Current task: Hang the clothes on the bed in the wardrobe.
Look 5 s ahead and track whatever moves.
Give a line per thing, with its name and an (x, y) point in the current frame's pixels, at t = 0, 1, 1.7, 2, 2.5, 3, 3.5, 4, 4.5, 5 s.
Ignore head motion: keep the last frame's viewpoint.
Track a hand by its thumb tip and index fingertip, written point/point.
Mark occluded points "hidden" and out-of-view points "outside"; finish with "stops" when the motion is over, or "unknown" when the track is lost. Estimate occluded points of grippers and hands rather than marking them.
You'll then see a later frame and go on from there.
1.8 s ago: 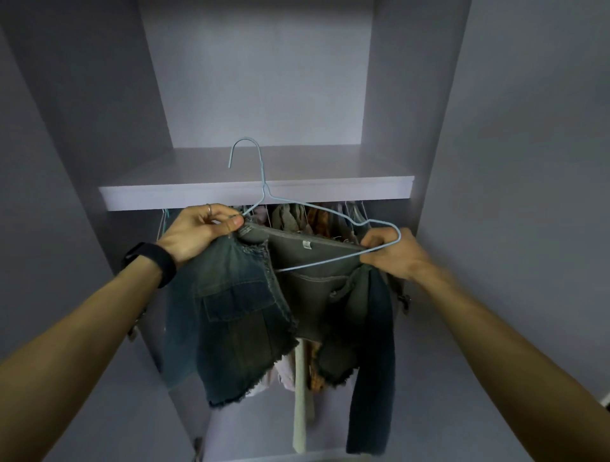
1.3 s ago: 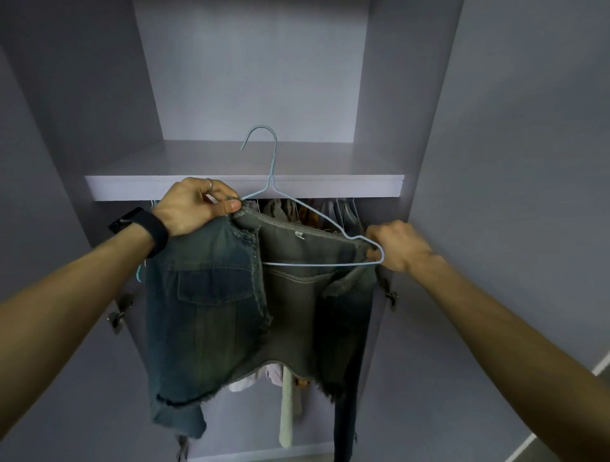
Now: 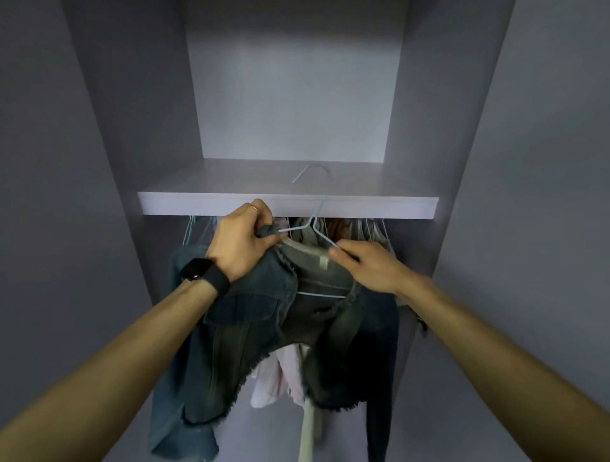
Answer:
cropped denim jacket: (286, 324) (273, 371) (266, 360) (274, 363) (282, 373) (278, 380) (266, 391) (279, 386) (270, 380) (235, 377)
light blue wire hanger: (311, 231) (278, 285) (267, 289) (274, 286) (271, 297) (289, 298) (281, 301) (278, 304) (273, 296) (226, 290)
left hand: (281, 240)/(266, 230) (283, 278)/(271, 286) (271, 281)/(266, 289) (280, 286)/(265, 293) (272, 290)/(268, 303) (287, 290)/(283, 303) (280, 291)/(274, 300) (280, 298)/(274, 311) (275, 291)/(267, 303) (235, 291)/(233, 288)
right hand: (331, 255)/(333, 263) (325, 309)/(317, 295) (324, 310)/(317, 306) (308, 291)/(302, 290) (334, 308)/(340, 321) (310, 318)/(333, 324) (333, 331)/(339, 311) (312, 307)/(310, 304) (302, 321)/(306, 319) (257, 324)/(264, 327)

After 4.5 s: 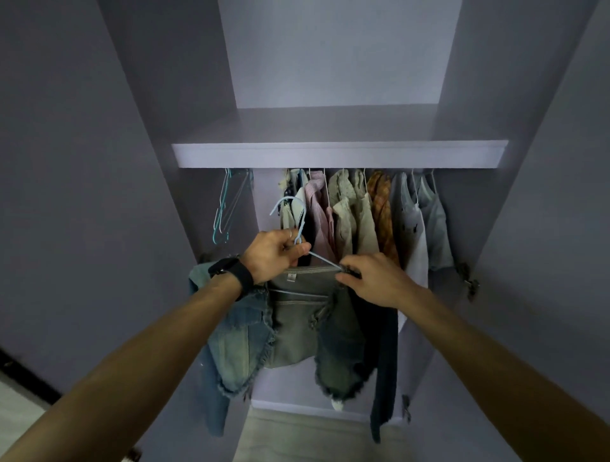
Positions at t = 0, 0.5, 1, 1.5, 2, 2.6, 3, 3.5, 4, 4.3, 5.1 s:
cropped denim jacket: (300, 329) (254, 321) (242, 316) (234, 291) (257, 256) (237, 246) stops
light blue wire hanger: (302, 248) (276, 243) (267, 239) (269, 207) (274, 178) (273, 188) stops
left hand: (306, 244)/(297, 256) (267, 243)/(266, 239) (195, 238)/(195, 212) (189, 233)/(190, 209) (192, 235)/(193, 211) (198, 244)/(197, 222) (294, 308)/(303, 284) outside unknown
right hand: (334, 275)/(339, 273) (289, 275)/(296, 279) (255, 260)/(263, 268) (256, 223)/(262, 231) (262, 197)/(273, 200) (257, 242)/(263, 235) (328, 353)/(332, 338) outside unknown

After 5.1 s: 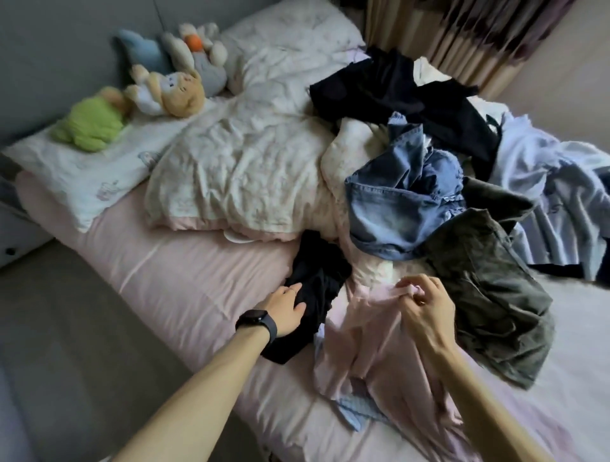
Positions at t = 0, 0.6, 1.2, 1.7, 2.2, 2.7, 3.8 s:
pink printed T-shirt: (391, 357) (305, 417) hidden hidden hidden hidden hidden
small black garment: (312, 291) (284, 377) (284, 377) hidden hidden hidden hidden
left hand: (301, 298)/(298, 277) (139, 328)/(140, 220) unknown

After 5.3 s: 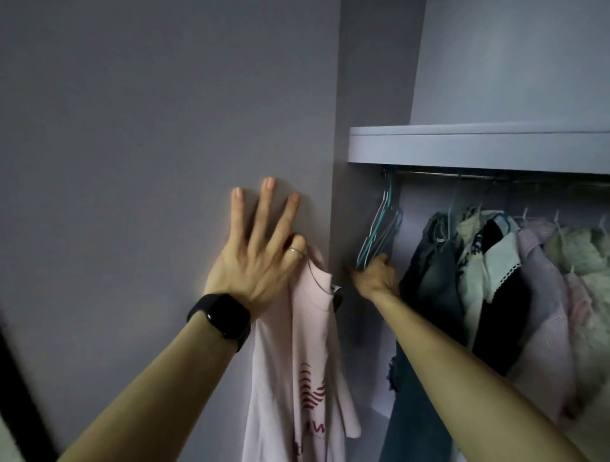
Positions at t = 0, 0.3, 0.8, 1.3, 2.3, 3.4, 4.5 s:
pink printed T-shirt: (297, 371) (295, 386) (288, 390) (281, 396) (277, 398) hidden hidden
teal plastic hanger: (377, 224) (371, 227) (376, 228) (376, 222) (399, 232) hidden hidden
left hand: (288, 246)/(285, 231) (295, 245)/(289, 236) (295, 244)/(287, 238) (294, 244)/(286, 241) (289, 259)/(293, 247) outside outside
right hand: (348, 266)/(375, 264) (348, 266)/(360, 265) (371, 274)/(380, 266) (383, 268)/(388, 254) (437, 271)/(425, 291) unknown

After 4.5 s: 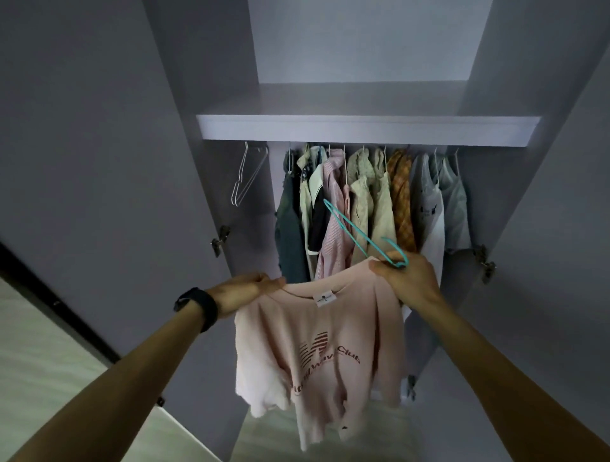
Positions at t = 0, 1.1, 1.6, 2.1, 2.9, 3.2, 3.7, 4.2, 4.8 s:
pink printed T-shirt: (319, 348) (300, 307) (315, 299) (300, 296) (304, 286) (303, 282) (324, 278) (321, 290) (307, 294)
teal plastic hanger: (367, 240) (408, 127) (376, 173) (418, 132) (332, 171) (339, 183) (391, 202) (323, 181) (325, 173)
left hand: (287, 282)/(275, 296) (311, 202)/(306, 206) (290, 174)/(288, 179) (299, 174)/(286, 183) (255, 157)/(262, 157) (237, 149)/(241, 152) (228, 129)/(231, 137) (275, 173)/(277, 178) (268, 197)/(269, 197)
right hand: (373, 264)/(376, 263) (453, 150)/(448, 161) (421, 178)/(412, 188) (454, 161)/(448, 166) (369, 198)/(365, 210) (373, 201)/(368, 223) (365, 204)/(380, 228) (316, 164)/(335, 182) (314, 160)/(331, 185)

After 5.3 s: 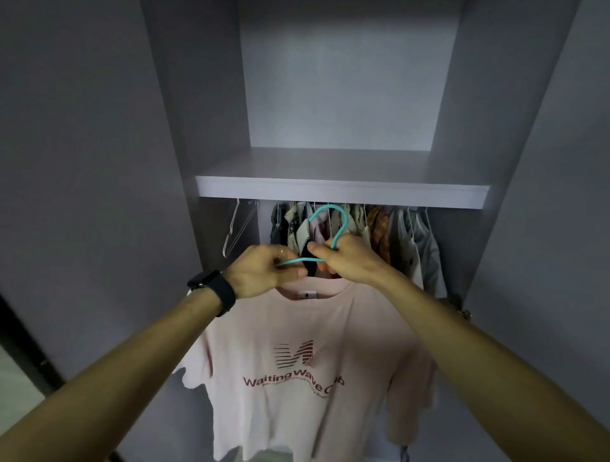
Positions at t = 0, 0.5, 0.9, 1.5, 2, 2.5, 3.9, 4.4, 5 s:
pink printed T-shirt: (300, 362) (301, 384) (302, 408) (295, 418) (283, 374) (250, 325) (264, 299) stops
teal plastic hanger: (322, 257) (315, 285) (313, 300) (292, 311) (246, 279) (243, 249) (270, 220) (263, 214) hidden
left hand: (301, 273)/(299, 267) (308, 285)/(311, 285) (300, 294)/(300, 298) (282, 311)/(287, 305) (201, 287)/(208, 270) (202, 264)/(201, 237) (203, 258)/(206, 235) (207, 266)/(204, 243) (326, 377)/(338, 360)
right hand: (308, 246)/(322, 271) (349, 295)/(346, 306) (359, 329)/(356, 313) (333, 351)/(335, 351) (270, 316)/(271, 321) (253, 268)/(253, 273) (268, 232)/(274, 232) (261, 274)/(264, 268) (342, 423)/(349, 404)

